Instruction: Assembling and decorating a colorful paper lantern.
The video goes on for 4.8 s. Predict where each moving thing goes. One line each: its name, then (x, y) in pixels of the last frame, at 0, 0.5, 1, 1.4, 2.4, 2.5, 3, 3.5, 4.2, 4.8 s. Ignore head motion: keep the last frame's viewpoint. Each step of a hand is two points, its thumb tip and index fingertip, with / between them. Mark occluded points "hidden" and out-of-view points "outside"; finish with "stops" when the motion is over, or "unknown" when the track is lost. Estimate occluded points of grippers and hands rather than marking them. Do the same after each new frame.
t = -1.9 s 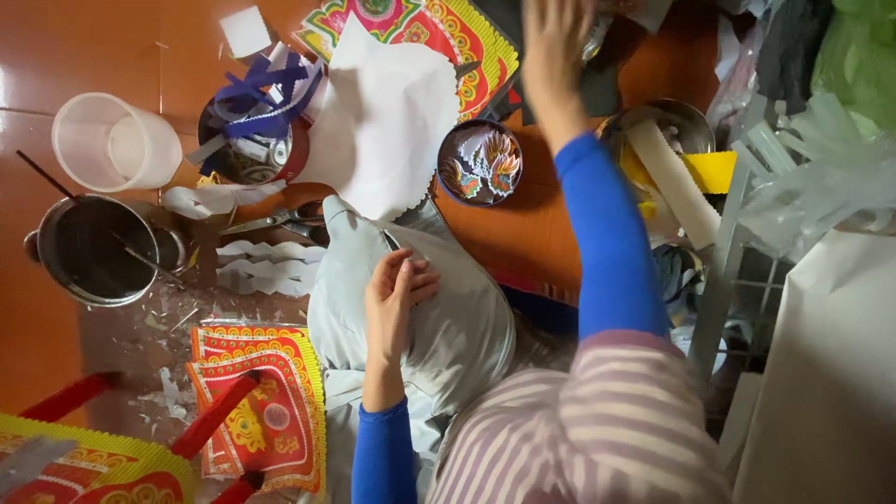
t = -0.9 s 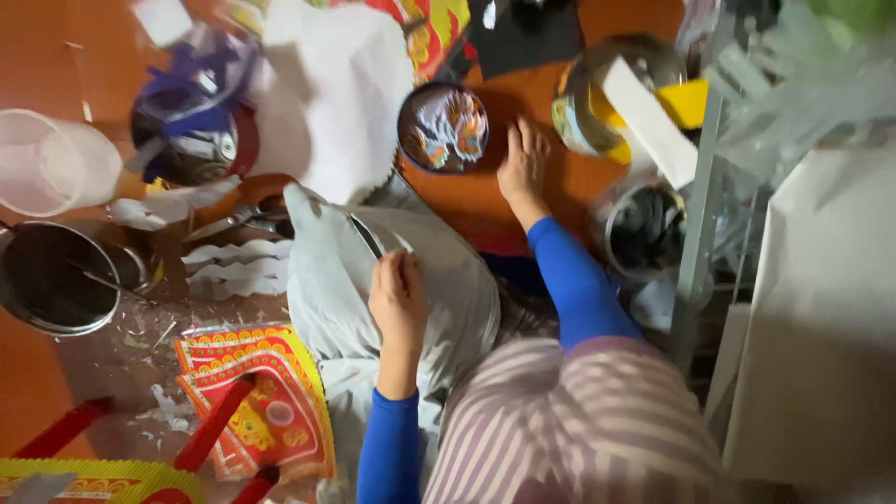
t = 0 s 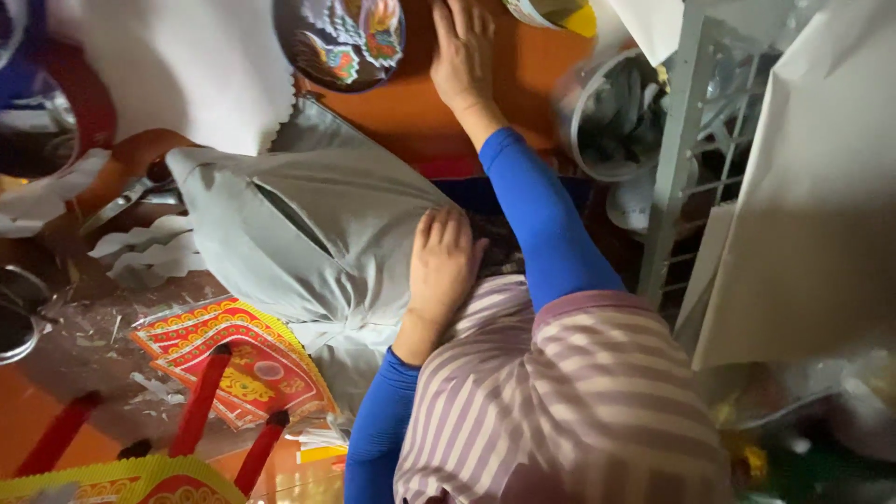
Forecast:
clear plastic tub of dark paper pieces: (613, 112) (613, 112) (613, 112) (613, 112) (576, 114) (569, 115) (499, 103) hidden hidden hidden
round tin with pink label holding paper cutouts: (636, 200) (636, 200) (636, 200) (636, 200) (636, 200) (636, 200) (636, 200) (636, 200) (586, 216) (563, 191)
left hand: (484, 243)/(461, 210) (472, 232)/(461, 211) (326, 302)/(322, 291) (253, 324)/(218, 326) (258, 354)/(241, 350) (259, 353)/(249, 349) (267, 351)/(261, 346) (275, 360)/(272, 356) (271, 368)/(269, 366) (271, 374)/(269, 371)

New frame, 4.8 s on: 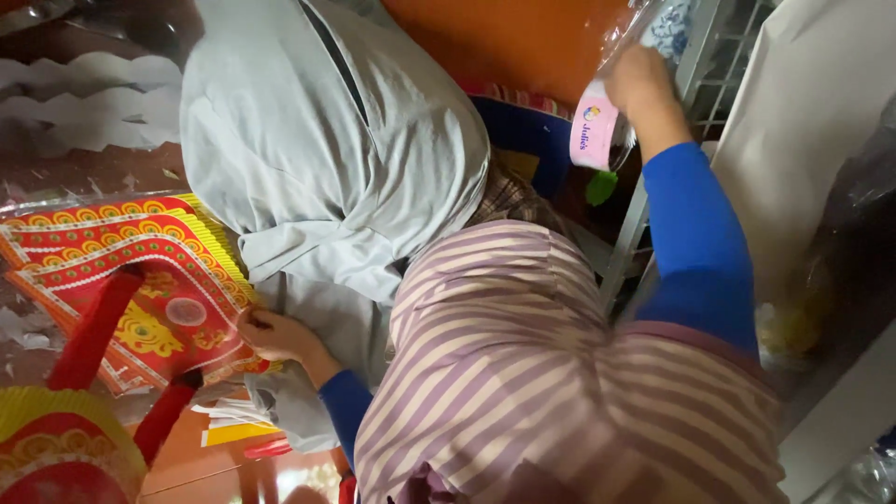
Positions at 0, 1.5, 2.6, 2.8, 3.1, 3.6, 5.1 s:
round tin with pink label holding paper cutouts: (599, 126) outside (327, 317) (338, 307) (346, 282) (355, 263) (350, 254)
left hand: (251, 312)/(248, 309) (451, 267)/(447, 254) (362, 316)/(336, 301) (366, 313)/(341, 297) (367, 313)/(342, 296) (379, 299)/(347, 287) (364, 301)/(327, 289)
right hand: (610, 84)/(621, 73) (267, 86)/(282, 86) (349, 309)/(324, 326) (358, 297)/(352, 309) (322, 274)/(318, 276) (327, 308)/(308, 318) (323, 279)/(313, 279)

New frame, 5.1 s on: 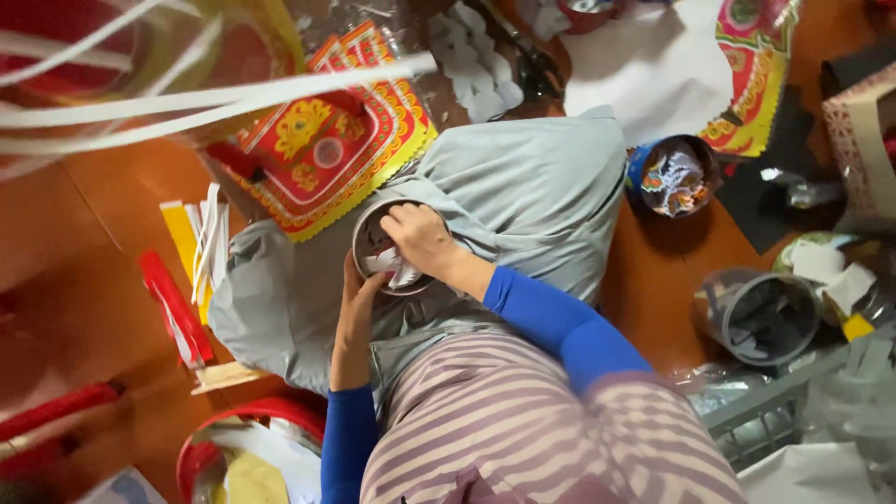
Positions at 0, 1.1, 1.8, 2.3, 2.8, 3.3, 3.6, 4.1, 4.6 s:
round tin with pink label holding paper cutouts: (396, 245) (372, 230) (523, 209) (669, 285) (663, 251) stops
black and white paper eye: hidden hidden hidden hidden hidden (401, 244) (400, 242) (395, 250) (343, 263)
black and white paper eye: hidden hidden hidden hidden hidden hidden hidden (395, 251) (401, 291)
left hand: (380, 274)/(363, 241) (357, 267)/(359, 251) (461, 305)/(476, 289) (495, 336)/(503, 337) (471, 276)/(478, 260) (393, 248)/(393, 242) (394, 249)/(396, 244) (385, 251)/(390, 248) (341, 261)/(343, 258)
right hand: (393, 234)/(390, 227) (437, 173)/(441, 164) (593, 201)/(593, 209) (713, 283)/(715, 292) (587, 203)/(594, 182) (412, 244)/(405, 232) (407, 242)/(410, 244) (406, 242)/(403, 235) (411, 279)/(414, 279)

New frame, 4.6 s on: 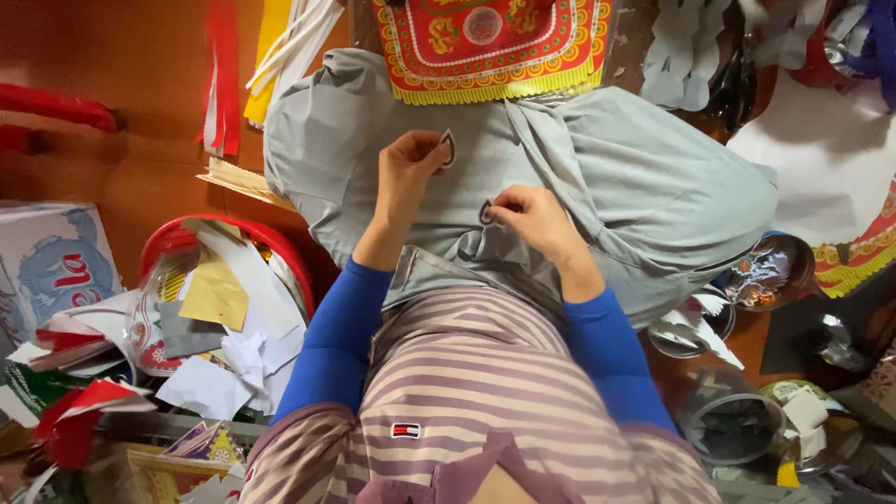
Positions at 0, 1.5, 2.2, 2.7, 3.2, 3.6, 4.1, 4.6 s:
black and white paper eye: (447, 148) (432, 275) outside hidden hidden hidden hidden hidden
black and white paper eye: (487, 213) (509, 248) stops
left hand: (447, 146)/(448, 144) (429, 280)/(427, 277) outside unknown
right hand: (494, 207)/(495, 208) (528, 239)/(537, 237) outside unknown

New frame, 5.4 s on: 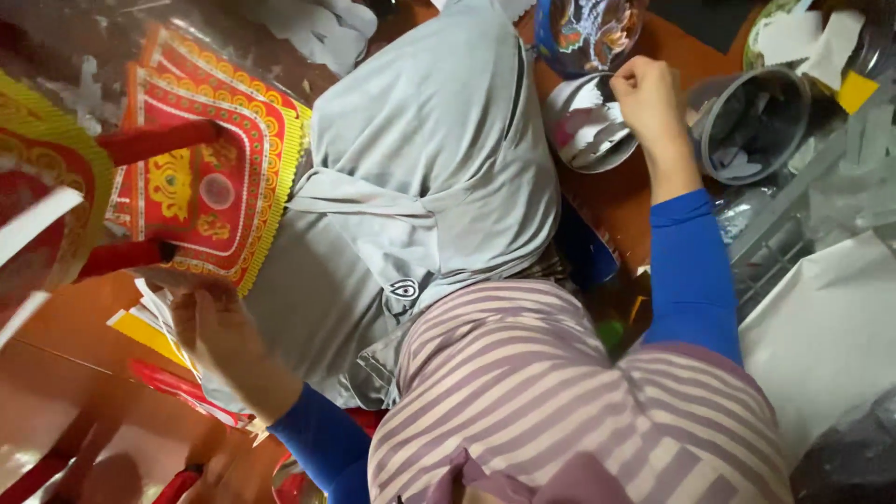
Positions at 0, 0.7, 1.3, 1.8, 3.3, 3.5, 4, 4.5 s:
white jagged paper face cutout: (599, 126) (618, 122) (330, 212) (274, 281) hidden hidden hidden hidden
left hand: (214, 291)/(205, 279) (211, 297)/(205, 288) (377, 244)/(365, 217) (297, 266)/(295, 245) unknown
right hand: (615, 76)/(619, 74) (649, 112)/(649, 98) (380, 182)/(365, 158) (308, 238)/(296, 230) unknown

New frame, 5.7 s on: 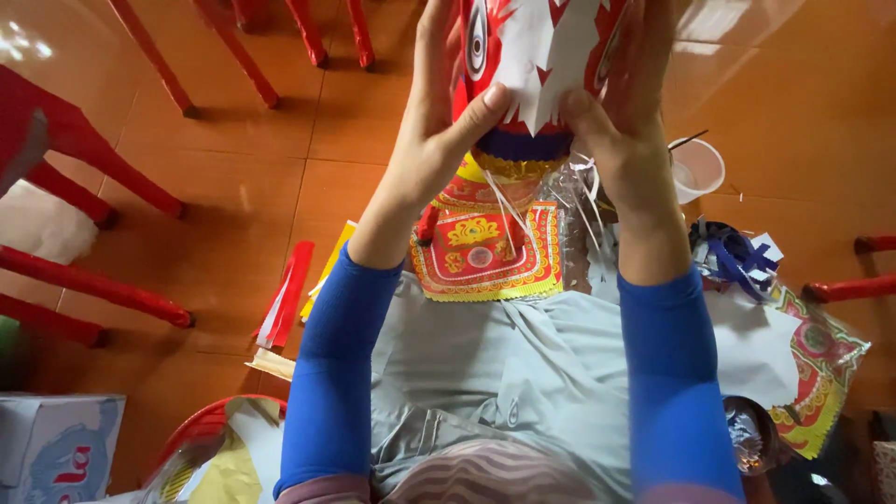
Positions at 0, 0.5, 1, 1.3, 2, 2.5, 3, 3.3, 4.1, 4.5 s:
left hand: (510, 94)/outside (500, 87)/outside (479, 144)/(481, 81) (495, 181)/(490, 116) (419, 312)/(430, 296) (436, 322)/(445, 308) (438, 319)/(442, 306) (443, 318)/(449, 301) (392, 281)/(391, 270) (373, 209)/(360, 145)
right hand: (565, 95)/outside (573, 97)/outside (595, 142)/(594, 56) (582, 199)/(579, 136) (783, 486)/(781, 492) outside outside outside outside (752, 320)/(764, 321)

